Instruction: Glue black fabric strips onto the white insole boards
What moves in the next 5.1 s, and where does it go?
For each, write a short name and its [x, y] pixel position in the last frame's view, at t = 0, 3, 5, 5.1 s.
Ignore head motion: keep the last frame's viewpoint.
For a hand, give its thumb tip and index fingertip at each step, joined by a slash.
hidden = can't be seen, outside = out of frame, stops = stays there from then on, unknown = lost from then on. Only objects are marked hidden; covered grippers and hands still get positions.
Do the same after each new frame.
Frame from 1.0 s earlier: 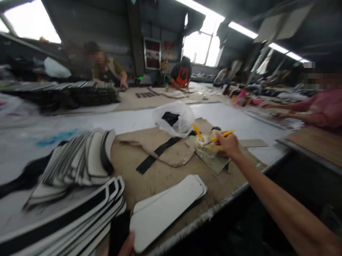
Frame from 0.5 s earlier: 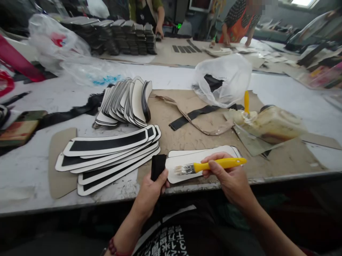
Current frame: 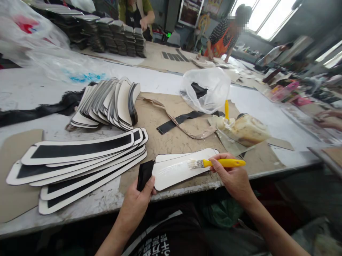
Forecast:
yellow-handled glue brush: [216, 164] [222, 166] [214, 155] [215, 154]
black fabric strip: hidden [211, 175] [182, 170] [184, 170]
right hand: [212, 160]/[213, 161] [209, 165]/[214, 174] [211, 158]/[212, 160] [212, 158]/[212, 160]

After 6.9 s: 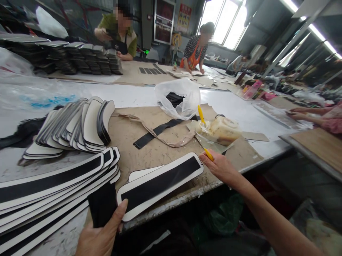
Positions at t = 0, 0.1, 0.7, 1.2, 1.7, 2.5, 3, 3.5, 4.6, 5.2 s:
yellow-handled glue brush: [211, 156] [210, 162] [209, 173] [204, 188] [204, 182] [201, 147] [196, 157] [171, 175] [177, 176] [226, 167]
bunch of black fabric strips: [103, 206] [104, 205] [88, 220] [84, 223] [92, 216] [102, 163] hidden hidden [121, 193] [118, 193]
white insole board: [161, 186] [164, 186] [166, 189] [161, 194] [156, 195] [160, 154] [161, 149] stops
black fabric strip: [161, 186] [164, 185] [170, 186] [164, 190] [157, 193] [160, 154] [161, 149] stops
left hand: [129, 197]/[120, 204] [128, 199]/[120, 210] [113, 213]/[117, 212] [110, 216]/[115, 211] [119, 208]/[115, 200] [122, 158]/[117, 173] unknown
right hand: [200, 155]/[204, 161] [195, 161]/[203, 168] [192, 169]/[196, 172] [191, 171]/[196, 176] [187, 175]/[192, 179] [189, 134]/[196, 144] [199, 143]/[189, 152] [167, 168]/[169, 171] [172, 173]/[173, 175] [220, 163]/[217, 164]

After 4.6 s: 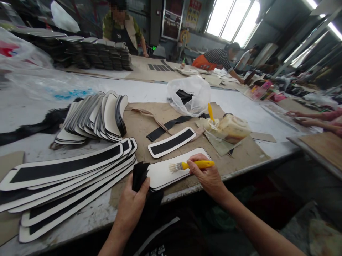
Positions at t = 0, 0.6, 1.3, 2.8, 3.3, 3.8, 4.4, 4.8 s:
yellow-handled glue brush: [192, 165] [240, 159] [184, 171] hidden hidden [231, 165] [166, 161] [166, 163]
black fabric strip: hidden hidden hidden hidden hidden [217, 167] [170, 171] [169, 172]
right hand: [189, 161]/[189, 164] [234, 155]/[231, 156] [182, 166]/[181, 168] unknown

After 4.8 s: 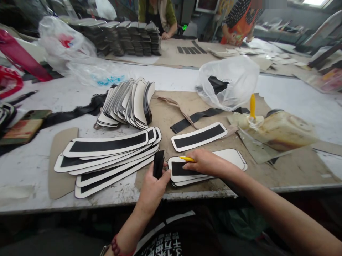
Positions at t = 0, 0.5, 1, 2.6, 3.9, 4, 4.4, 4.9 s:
yellow-handled glue brush: [189, 159] [189, 159] [187, 161] [225, 155] [271, 164] [268, 168] [267, 180] [261, 179]
bunch of black fabric strips: [158, 165] [159, 165] [162, 164] hidden hidden [152, 172] [147, 174] [147, 173]
white insole board: [206, 165] [206, 165] [206, 165] [206, 165] [205, 171] [204, 173] [210, 176] [200, 175]
black fabric strip: [192, 169] [193, 169] [193, 170] [196, 169] [202, 170] [202, 172] [209, 174] [199, 174]
right hand: [185, 167]/[190, 169] [185, 167]/[189, 169] [184, 168]/[187, 167] [224, 159]/[227, 159] [247, 160]/[257, 170] [247, 162]/[255, 172] [252, 165]/[257, 173] [240, 165]/[245, 170]

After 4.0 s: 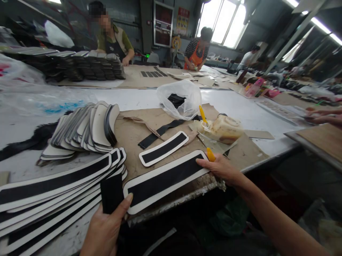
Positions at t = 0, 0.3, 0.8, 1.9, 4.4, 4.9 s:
yellow-handled glue brush: [213, 161] [213, 170] [208, 171] [204, 124] [222, 114] [187, 168]
bunch of black fabric strips: [112, 195] [105, 199] [108, 198] [124, 180] hidden [128, 190]
white insole board: [167, 180] [171, 181] [164, 183] [163, 147] stops
black fabric strip: [167, 180] [173, 179] [165, 182] [163, 147] stops
left hand: [135, 193]/[128, 193] [127, 198]/[128, 193] [125, 193]/[125, 186] [137, 176]/[132, 175] unknown
right hand: [198, 160]/[207, 167] [201, 161]/[208, 167] [192, 163]/[199, 167] [196, 125]/[199, 132] [217, 110]/[218, 114] [187, 162]/[187, 163]

